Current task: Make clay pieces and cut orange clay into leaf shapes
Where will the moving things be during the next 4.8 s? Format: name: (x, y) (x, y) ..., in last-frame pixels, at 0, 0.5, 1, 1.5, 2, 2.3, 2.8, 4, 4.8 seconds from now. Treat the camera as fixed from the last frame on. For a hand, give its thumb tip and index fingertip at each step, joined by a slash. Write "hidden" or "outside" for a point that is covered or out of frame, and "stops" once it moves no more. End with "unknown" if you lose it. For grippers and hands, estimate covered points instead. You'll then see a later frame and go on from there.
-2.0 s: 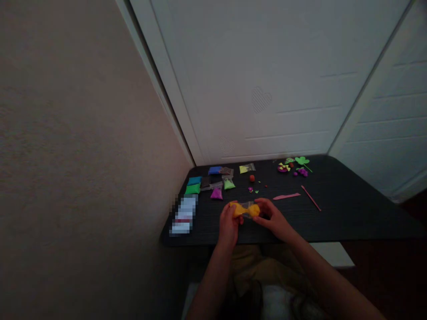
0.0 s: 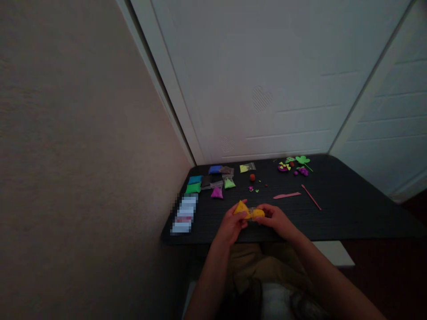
small plastic bag of orange clay: (243, 210) (234, 204) (233, 207) (247, 216) (249, 218) (249, 217) (248, 216) (245, 214) (218, 190)
lump of orange clay: (258, 213) (267, 205) (266, 210) (265, 212) hidden hidden hidden hidden (261, 214)
left hand: (247, 213)/(246, 201) (236, 206)/(232, 198) (235, 204)/(234, 203) (253, 218)/(252, 212) (259, 223)/(258, 214) (258, 221)/(257, 214) (256, 219)/(255, 213) (250, 215)/(249, 209) (215, 188)/(217, 184)
right hand: (255, 220)/(254, 214) (268, 204)/(265, 199) (261, 211)/(259, 206) (261, 212)/(258, 206) (260, 216)/(258, 213) (262, 214)/(260, 215) (261, 213)/(259, 214) (259, 214)/(257, 214) (257, 217)/(255, 209)

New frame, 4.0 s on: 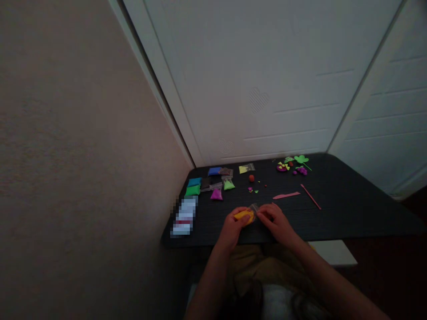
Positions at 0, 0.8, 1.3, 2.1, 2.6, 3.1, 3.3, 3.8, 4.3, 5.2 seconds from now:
small plastic bag of orange clay: (245, 215) (218, 192) (201, 171) stops
lump of orange clay: hidden (261, 215) hidden hidden (257, 141) (248, 143) (247, 144) (250, 141) (235, 149) (234, 153)
left hand: (250, 216)/(248, 210) (214, 190)/(216, 186) (200, 163)/(198, 163) (256, 154)/(267, 156) (258, 139)/(260, 134) (249, 142)/(249, 141) (247, 141)/(248, 139) (246, 142)/(248, 134) (232, 140)/(237, 147) (228, 139)/(233, 149)
right hand: (259, 215)/(257, 215) (256, 218)/(254, 210) (268, 204)/(265, 213) (261, 156)/(255, 142) (275, 129)/(263, 121) (252, 145)/(250, 134) (250, 146)/(247, 138) (255, 141)/(251, 138) (249, 147)/(250, 138) (261, 138)/(257, 136)

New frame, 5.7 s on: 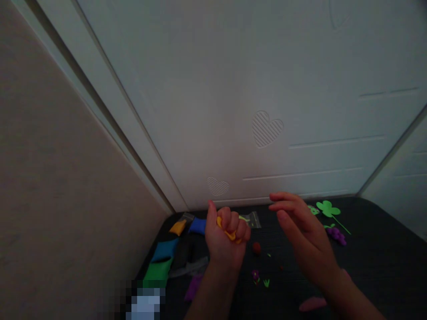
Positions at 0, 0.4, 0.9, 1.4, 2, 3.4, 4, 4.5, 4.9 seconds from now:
lump of orange clay: (229, 231) (234, 217) (270, 228) (295, 204) (270, 218) (274, 216) (294, 191) (273, 212) (274, 220)
left hand: (214, 203)/(224, 231) (217, 199)/(232, 210) (273, 228)/(263, 209) (264, 220)/(255, 210) (279, 232)/(264, 208) (269, 225)/(266, 214) (248, 209)/(245, 205) (280, 231)/(267, 207) (273, 225)/(270, 221)
right hand: (278, 215)/(270, 211) (277, 214)/(270, 209) (271, 224)/(268, 212) (332, 188)/(327, 189) (275, 216)/(265, 206) (270, 224)/(262, 209) (321, 183)/(321, 179) (273, 213)/(266, 201) (270, 220)/(264, 216)

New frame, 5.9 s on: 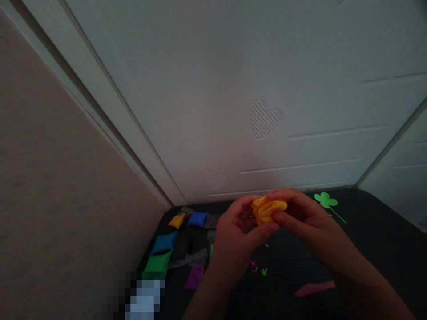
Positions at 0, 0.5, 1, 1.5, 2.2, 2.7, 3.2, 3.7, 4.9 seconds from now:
lump of orange clay: (268, 209) (275, 198) (266, 207) (270, 206) (264, 213) (263, 218) (272, 188) (260, 209) (266, 213)
left hand: (278, 227)/(265, 200) (253, 208)/(248, 203) (250, 202)/(254, 192) (258, 212)/(254, 201) (265, 217)/(264, 196) (267, 218)/(268, 215) (225, 196)/(228, 191) (265, 214)/(264, 202) (270, 220)/(260, 201)
right hand: (275, 215)/(268, 198) (295, 189)/(295, 182) (278, 216)/(276, 208) (281, 202)/(282, 196) (268, 210)/(267, 188) (265, 215)/(262, 213) (312, 192)/(309, 182) (270, 213)/(263, 204) (266, 217)/(264, 207)

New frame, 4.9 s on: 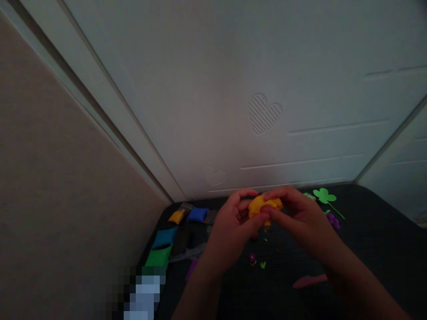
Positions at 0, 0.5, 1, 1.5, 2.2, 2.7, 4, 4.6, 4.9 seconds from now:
lump of orange clay: (264, 207) (284, 189) (264, 192) (263, 202) (262, 202) (265, 199) (265, 195) stops
left hand: (268, 214)/(259, 196) (251, 206)/(249, 200) (255, 204)/(255, 189) (263, 209)/(260, 198) (269, 216)/(263, 191) (253, 204)/(250, 197) (247, 199)/(233, 181) (253, 203)/(244, 190) (263, 209)/(250, 187)
right hand: (264, 211)/(263, 202) (324, 169)/(329, 169) (271, 202)/(272, 192) (265, 206)/(264, 197) (267, 207)/(259, 194) (277, 196)/(273, 188) (281, 189)/(281, 181) (264, 210)/(262, 204) (264, 204)/(268, 175)

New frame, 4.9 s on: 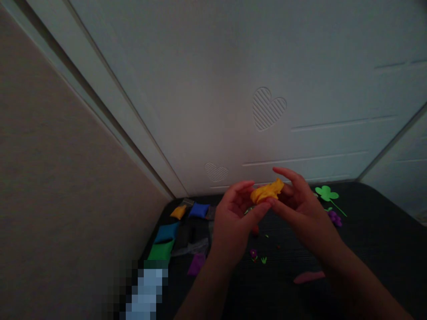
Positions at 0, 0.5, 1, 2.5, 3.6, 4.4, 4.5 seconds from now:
lump of orange clay: (267, 191) (274, 192) (275, 183) (269, 197) (265, 201) (272, 192) (271, 192)
left hand: (266, 205)/(253, 183) (256, 202)/(248, 194) (254, 203)/(246, 186) (258, 200)/(254, 197) (253, 196)/(251, 193) (243, 191)/(240, 187) (241, 190)/(239, 186)
right hand: (268, 200)/(271, 171) (284, 184)/(286, 176) (292, 176)/(294, 170) (268, 199)/(273, 184) (264, 208)/(258, 191) (275, 191)/(278, 177) (273, 192)/(275, 179)

